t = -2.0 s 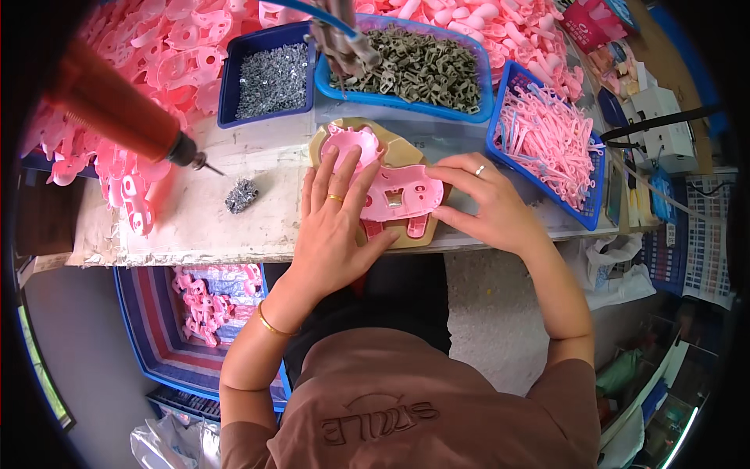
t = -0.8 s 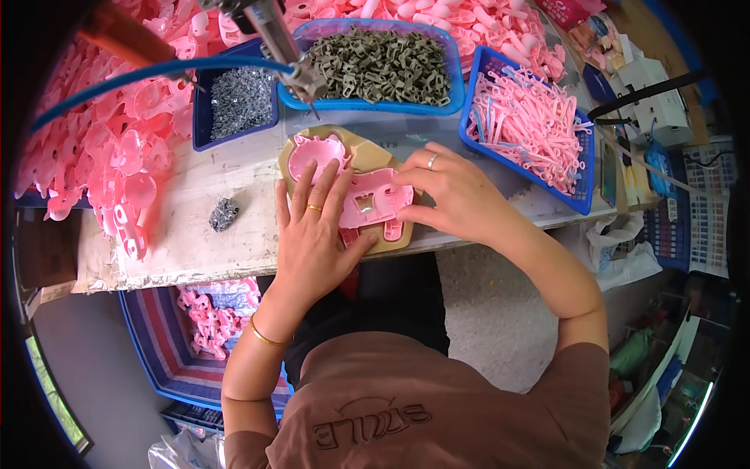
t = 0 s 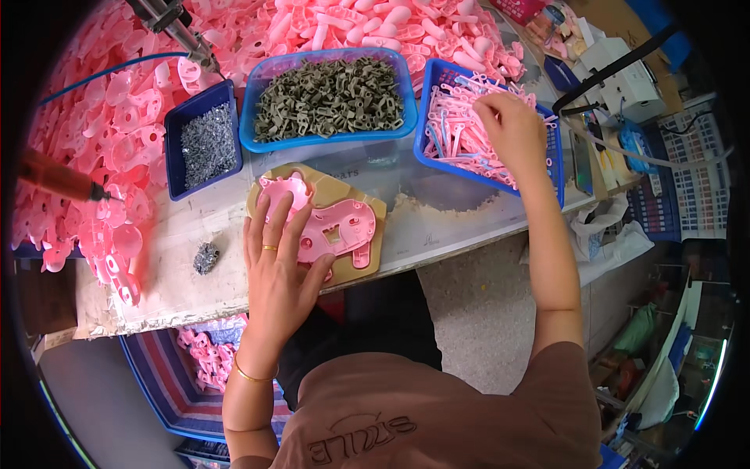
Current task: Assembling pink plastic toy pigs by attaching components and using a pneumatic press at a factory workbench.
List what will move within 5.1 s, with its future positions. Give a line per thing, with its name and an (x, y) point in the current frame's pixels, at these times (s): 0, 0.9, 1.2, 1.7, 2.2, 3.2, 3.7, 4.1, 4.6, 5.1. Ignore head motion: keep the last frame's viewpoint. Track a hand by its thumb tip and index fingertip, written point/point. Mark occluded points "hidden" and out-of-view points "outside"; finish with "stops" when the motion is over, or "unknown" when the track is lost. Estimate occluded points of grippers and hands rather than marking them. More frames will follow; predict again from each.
pink link rod with ring end: hidden (429, 130) (425, 131) (421, 113) (394, 156) (370, 224) (353, 225) (333, 229) (321, 238) (322, 238)
small olive-grey plastic clip: hidden hidden hidden hidden (354, 167) (329, 234) (301, 228) (297, 244) stops
left hand: (325, 260)/(309, 205) (360, 128)/(356, 123) (367, 126)/(357, 114) (372, 109)/(376, 105) (355, 160)/(372, 153) (332, 217)/(342, 205) (313, 223)/(317, 202) (286, 251)/(284, 216) (311, 262)/(301, 225) (312, 262)/(303, 223)
right hand: (476, 106)/(483, 102) (458, 127)/(444, 124) (453, 127)/(440, 124) (455, 117)/(437, 112) (409, 158)/(406, 155) (362, 230)/(371, 225) (337, 227)/(330, 214) (328, 236)/(319, 226) (328, 238)/(321, 232) (331, 231)/(323, 228)

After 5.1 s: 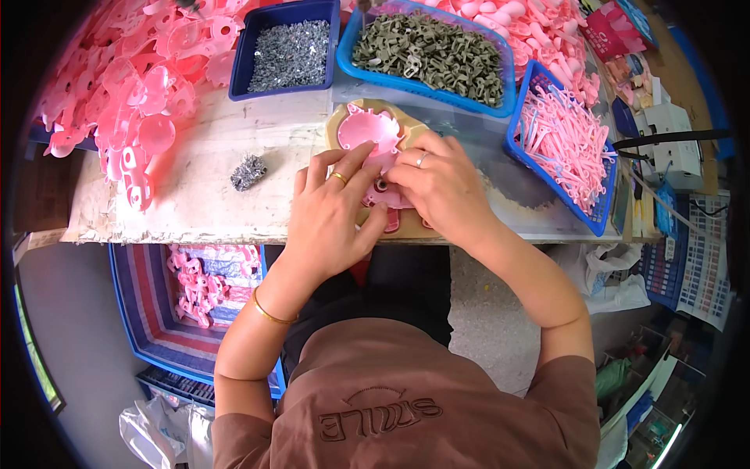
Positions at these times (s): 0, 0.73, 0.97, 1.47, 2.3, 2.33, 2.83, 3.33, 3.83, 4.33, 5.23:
pink link rod with ring end: (393, 185) (417, 179) (417, 178) (415, 178) stops
orange electric screwdriver: (94, 88) (94, 88) (94, 88) (94, 88) outside outside outside (374, 5) (478, 39) (511, 69) (495, 79)
left hand: (376, 207)/(380, 164) (384, 180)/(371, 172) (384, 179)/(369, 173) (379, 180)/(368, 164) (296, 76)/(285, 67) (298, 74)/(287, 66) (301, 78)/(288, 74) (328, 82)/(326, 72) (410, 176)/(415, 142) (418, 205)/(425, 158) (415, 210)/(421, 181)
right hand: (403, 182)/(396, 176) (445, 181)/(442, 173) (443, 178)/(444, 175) (210, 55)/(212, 4) outside outside (275, 11)/outside (321, 34)/(304, 15) (370, 82)/(366, 32) (429, 121)/(417, 83) (438, 110)/(435, 89)

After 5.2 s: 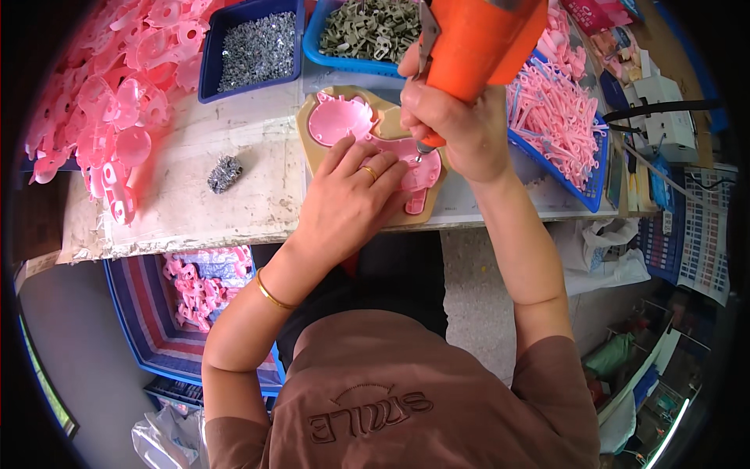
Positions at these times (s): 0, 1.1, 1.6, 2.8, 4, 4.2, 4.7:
pink toy body shell: (393, 152) (393, 152) (393, 152) (378, 152) hidden hidden hidden
black and steel pneumatic driver with blue hose: outside outside (414, 47) outside stops
left hand: (397, 196)/(400, 166) (388, 237)/(398, 211) (398, 221)/(396, 177) (374, 211)/(374, 198) (408, 225)/(425, 193) (413, 220)/(423, 189) (310, 229)/(312, 217)

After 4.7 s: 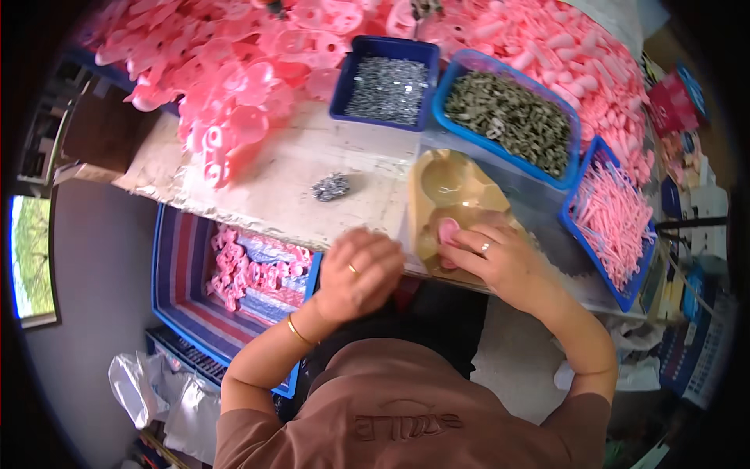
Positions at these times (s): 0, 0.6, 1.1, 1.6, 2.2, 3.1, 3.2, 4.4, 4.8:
pink toy body shell: hidden (236, 103) (236, 205) (495, 204) (458, 214) (471, 225) stops
pink toy leg piece: (449, 240) (440, 260) (447, 260) stops
left hand: (389, 262)/(398, 253) (266, 96)/(253, 86) (187, 202)/(201, 177) (415, 249)/(397, 182) (441, 260)/(430, 184) (472, 267)/(479, 199) (472, 267)/(478, 200) (478, 243)/(490, 203) (498, 218)/(500, 203)
right hand: (469, 267)/(443, 252) (443, 259)/(431, 249) (393, 262)/(384, 231) (482, 262)/(482, 245) (467, 260)/(458, 244) (493, 256)/(492, 214) (493, 257)/(492, 215) (547, 133)/(548, 129) (532, 223)/(528, 215)

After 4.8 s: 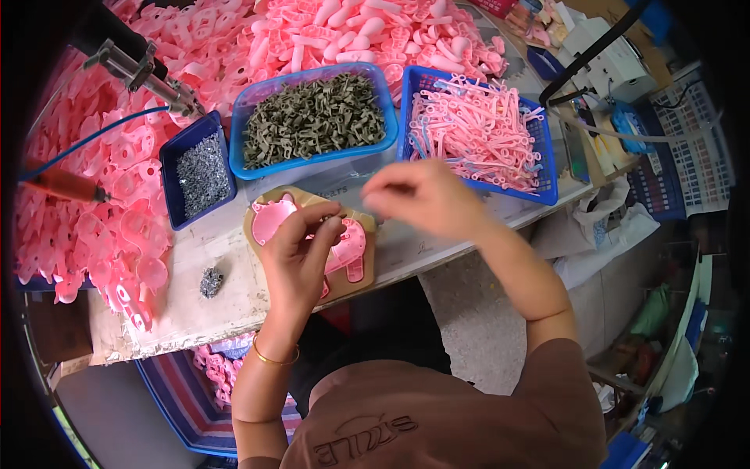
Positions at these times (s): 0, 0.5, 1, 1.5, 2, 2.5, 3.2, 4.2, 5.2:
pink link rod with ring end: hidden hidden (386, 184) (362, 236) (373, 238) (350, 230) (328, 248) (322, 247) (335, 238)
small olive-grey plastic clip: hidden (343, 233) (342, 235) (332, 248) (335, 252) (321, 248) (304, 261) stops
left hand: (336, 223)/(333, 207) (338, 234)/(338, 220) (329, 227)/(337, 216) (326, 236)/(332, 228) (328, 240)/(333, 238) (283, 237)/(284, 219) (308, 272)/(294, 248) (313, 267)/(296, 248) (317, 252)/(296, 251)
right hand: (374, 202)/(370, 197) (476, 107)/(479, 105) (390, 188)/(380, 193) (353, 253)/(348, 236) (356, 243)/(357, 236) (337, 245)/(333, 240) (324, 254)/(327, 248) (327, 245)/(323, 240) (353, 239)/(353, 234)

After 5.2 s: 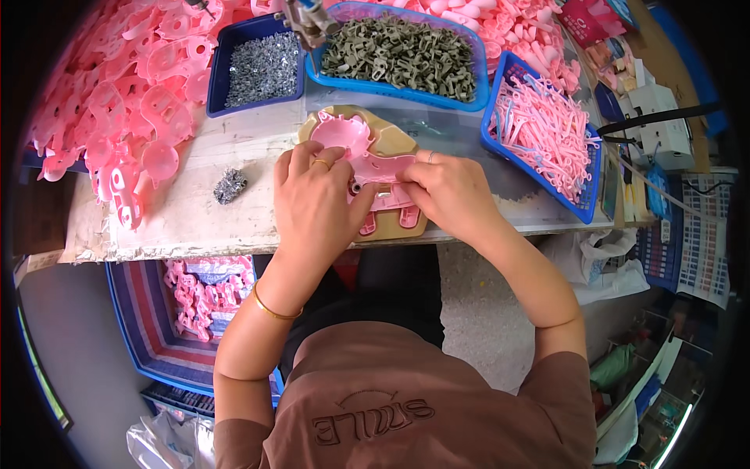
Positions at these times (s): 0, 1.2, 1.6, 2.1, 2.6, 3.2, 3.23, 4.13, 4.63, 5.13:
orange electric screwdriver: hidden outside outside outside (379, 30) (461, 51) (462, 50) (455, 66) (149, 42) hidden
black and steel pneumatic driver with blue hose: (307, 19) (307, 19) (307, 19) (307, 19) (307, 19) (307, 19) (307, 19) (307, 19) (307, 19) (435, 31)
left hand: (367, 186)/(345, 178) (288, 87)/(277, 77) (289, 85)/(270, 83) (359, 165)/(344, 154) (371, 196)/(354, 171) (405, 227)/(397, 183) (405, 226)/(398, 183) (405, 222)/(396, 181) (382, 241)/(391, 218) (390, 233)/(392, 193)
right hand: (408, 186)/(408, 182) (224, 40)/(229, 1) (246, 42)/(238, 4) (276, 78)/(274, 38) (316, 140)/(312, 118) (403, 116)/(391, 74) (403, 118)/(391, 77) (398, 129)/(395, 95) unknown

